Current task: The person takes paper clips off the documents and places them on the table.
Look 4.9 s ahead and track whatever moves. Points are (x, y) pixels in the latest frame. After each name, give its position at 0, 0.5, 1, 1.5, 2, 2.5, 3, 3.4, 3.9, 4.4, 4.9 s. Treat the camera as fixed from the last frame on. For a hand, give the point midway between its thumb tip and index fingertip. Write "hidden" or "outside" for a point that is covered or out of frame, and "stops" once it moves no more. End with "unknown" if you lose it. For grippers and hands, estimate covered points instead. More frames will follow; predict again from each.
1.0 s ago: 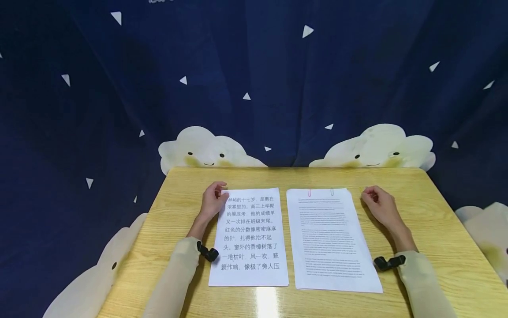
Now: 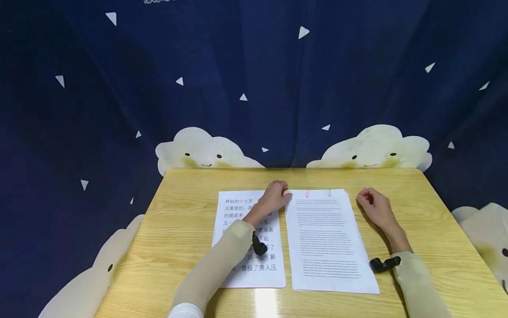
paper stack with small printed text: (328, 238) (328, 239) (329, 240) (325, 241) (320, 246) (318, 252) (318, 250) (316, 251) stops
right hand: (360, 196) (359, 197) (359, 197) (359, 196) (358, 187) (348, 184) (339, 186) (337, 191) stops

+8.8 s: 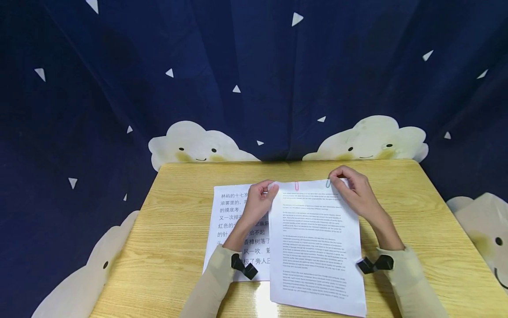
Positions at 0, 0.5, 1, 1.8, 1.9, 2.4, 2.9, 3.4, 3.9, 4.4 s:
green paper clip: (328, 183) (329, 182) (328, 181) (331, 178) (330, 179) (330, 177) (334, 178) (337, 178) (342, 178) (348, 177)
right hand: (332, 178) (334, 177) (333, 177) (336, 175) (336, 176) (337, 176) (340, 175) (343, 175) (347, 174) (352, 174)

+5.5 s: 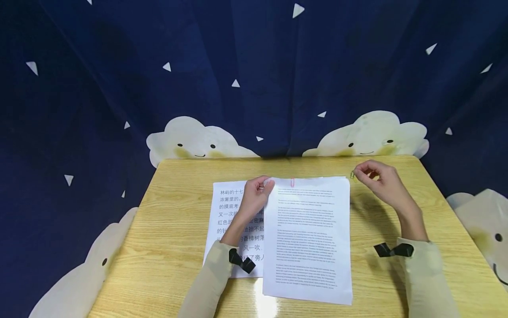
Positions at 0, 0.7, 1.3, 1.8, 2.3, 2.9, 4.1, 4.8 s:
green paper clip: (352, 174) (351, 177) (356, 183) (358, 186) stops
right hand: (356, 172) (354, 175) (358, 179) (361, 184) (362, 186) (362, 185) (361, 185) (361, 177)

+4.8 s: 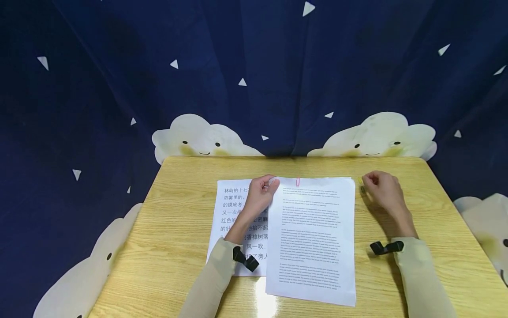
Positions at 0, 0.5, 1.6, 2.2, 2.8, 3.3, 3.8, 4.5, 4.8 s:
paper stack with small printed text: (312, 238) (312, 238) (313, 241) (315, 243) (317, 245) (322, 246) (324, 247) (329, 247) (329, 247)
pink paper clip: (298, 183) (298, 183) (301, 184) (303, 187) (305, 188) (309, 191) (312, 191) stops
left hand: (283, 182) (283, 182) (286, 184) (289, 185) (290, 186) (294, 188) stops
right hand: (366, 178) (362, 172) (347, 171) (333, 179) (325, 185) (317, 189) stops

